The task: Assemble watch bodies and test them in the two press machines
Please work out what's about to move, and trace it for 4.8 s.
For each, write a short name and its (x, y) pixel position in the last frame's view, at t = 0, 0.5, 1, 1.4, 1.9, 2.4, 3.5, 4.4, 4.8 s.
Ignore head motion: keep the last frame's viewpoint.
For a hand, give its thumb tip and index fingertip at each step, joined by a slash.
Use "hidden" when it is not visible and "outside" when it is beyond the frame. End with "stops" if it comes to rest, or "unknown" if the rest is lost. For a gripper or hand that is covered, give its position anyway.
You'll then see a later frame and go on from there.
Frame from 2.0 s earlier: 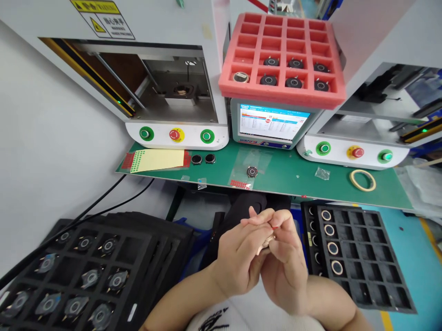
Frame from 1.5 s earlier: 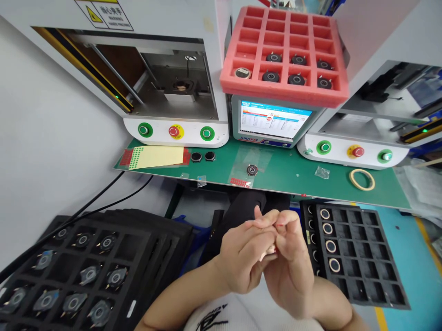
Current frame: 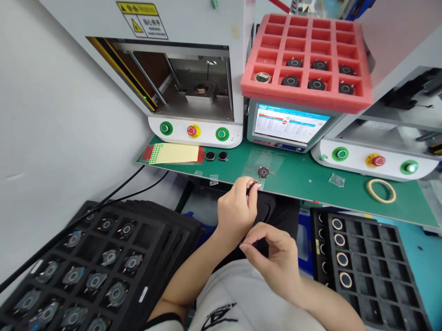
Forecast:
rose-gold watch body with black back: (250, 188) (254, 186) (258, 223) (267, 242) (271, 250) (265, 226) hidden (285, 166) (285, 168)
left hand: (254, 185)/(254, 184) (256, 183)/(256, 182) (265, 211)/(268, 224) (271, 226)/(279, 237) (274, 229)/(279, 246) (270, 205)/(273, 226) (269, 172)/(263, 169) (269, 171)/(264, 167) (269, 167)/(264, 165)
right hand: (242, 245)/(245, 252) (236, 230)/(251, 234) (267, 252)/(291, 248) (266, 256)/(291, 239) (273, 272)/(299, 253) (263, 240)/(283, 229) unknown

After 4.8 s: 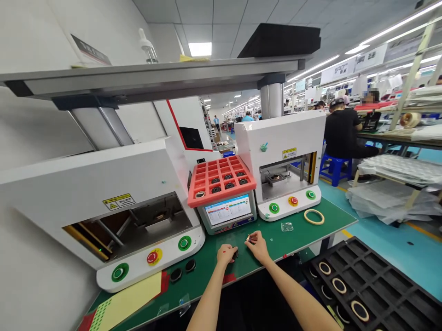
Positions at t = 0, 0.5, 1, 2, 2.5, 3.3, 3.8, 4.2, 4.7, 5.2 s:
rose-gold watch body with black back: (234, 253) (234, 255) (236, 251) (232, 243) (232, 243) (232, 243) (232, 243) (232, 242) (158, 215) (159, 214)
rose-gold watch body with black back: (161, 216) (161, 216) (161, 216) (161, 216) (168, 222) (183, 234) (226, 268) stops
rose-gold watch body with black back: (275, 177) (275, 177) (275, 177) (275, 177) (275, 176) (276, 206) (260, 250) stops
left hand: (237, 248)/(234, 249) (237, 247)/(235, 249) (240, 249)/(238, 245) (184, 231)/(182, 233) unknown
right hand: (246, 235)/(247, 232) (247, 236)/(248, 232) (247, 237)/(248, 233) (266, 206)/(267, 205) (271, 175)/(272, 174) (274, 208)/(272, 205) (257, 243)/(254, 236) (245, 237)/(244, 232) (246, 240)/(246, 236) (249, 239)/(246, 234)

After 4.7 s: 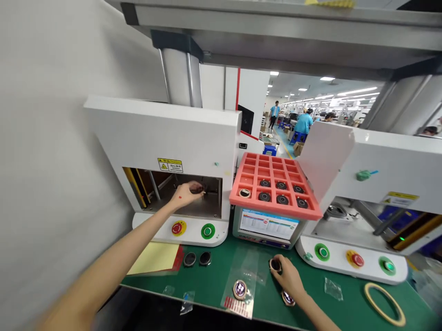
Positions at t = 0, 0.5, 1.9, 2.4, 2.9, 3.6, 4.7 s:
rose-gold watch body with black back: (275, 265) (276, 263) (333, 207) (337, 207) (339, 208) (339, 208) hidden
rose-gold watch body with black back: (240, 290) (240, 290) (240, 290) (240, 290) (240, 290) (242, 288) outside
right hand: (272, 266)/(273, 260) (276, 268)/(274, 258) (330, 201)/(330, 199) (332, 197)/(333, 193) (318, 232)/(320, 226) (263, 249)/(266, 242) outside

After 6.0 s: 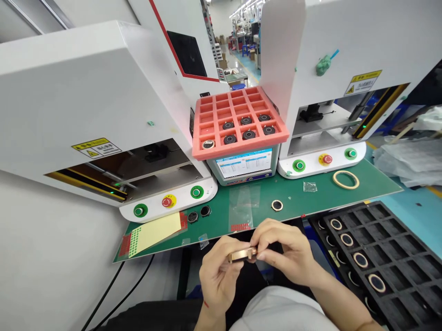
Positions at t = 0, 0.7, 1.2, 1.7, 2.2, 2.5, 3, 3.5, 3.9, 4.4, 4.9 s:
rose-gold watch body with black back: (242, 255) (243, 246) (202, 126) (207, 129) stops
rose-gold watch body with black back: (277, 205) (277, 205) (277, 205) (278, 204) (274, 205) (266, 212) (251, 247) (254, 262) (258, 264) stops
left hand: (242, 263)/(249, 248) (240, 250)/(244, 237) (203, 112)/(200, 112) (216, 122)/(210, 120) (241, 224)/(243, 225) (259, 229)/(262, 238) (250, 247)/(252, 242) (253, 265)/(255, 253) (258, 267)/(259, 257) stops
right hand: (256, 257)/(256, 259) (266, 243)/(260, 249) (285, 230)/(281, 235) (276, 205)/(280, 199) (268, 201)/(271, 196) (262, 213)/(267, 199) (272, 249)/(279, 235) (269, 260)/(274, 253) (270, 262)/(273, 257) (269, 261)/(272, 248) (271, 264)/(270, 261)

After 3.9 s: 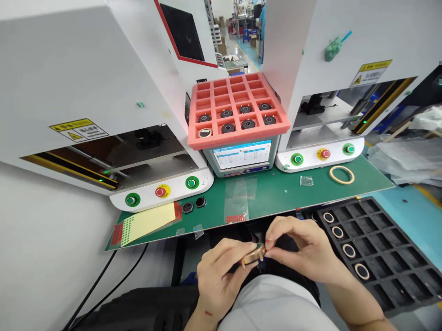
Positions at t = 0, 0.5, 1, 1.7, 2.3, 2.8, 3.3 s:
rose-gold watch body with black back: (253, 255) (250, 255) (252, 257) (250, 253) (222, 234) (293, 240) (383, 292)
left hand: (253, 258)/(255, 248) (250, 257)/(252, 245) (252, 259)/(253, 248) (249, 255)/(251, 244) (229, 238)/(227, 231) (279, 240)/(292, 239) unknown
right hand: (266, 253)/(270, 248) (265, 252)/(271, 240) (268, 255)/(268, 252) (270, 249)/(275, 245) (278, 251)/(284, 253) (298, 235)/(296, 216) (402, 289)/(407, 292)

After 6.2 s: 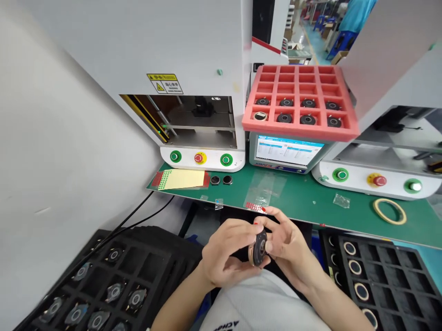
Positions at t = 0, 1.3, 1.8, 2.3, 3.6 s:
rose-gold watch body with black back: (258, 248) (272, 247) (271, 247) (271, 244) (264, 240)
left hand: (267, 259)/(257, 235) (269, 254)/(274, 231) (268, 252)/(274, 231) (272, 260)/(275, 227) (268, 243)/(280, 236)
right hand: (265, 245)/(265, 209) (281, 257)/(301, 249) (278, 256)/(298, 248) (274, 252)/(283, 209) (272, 240)/(276, 220)

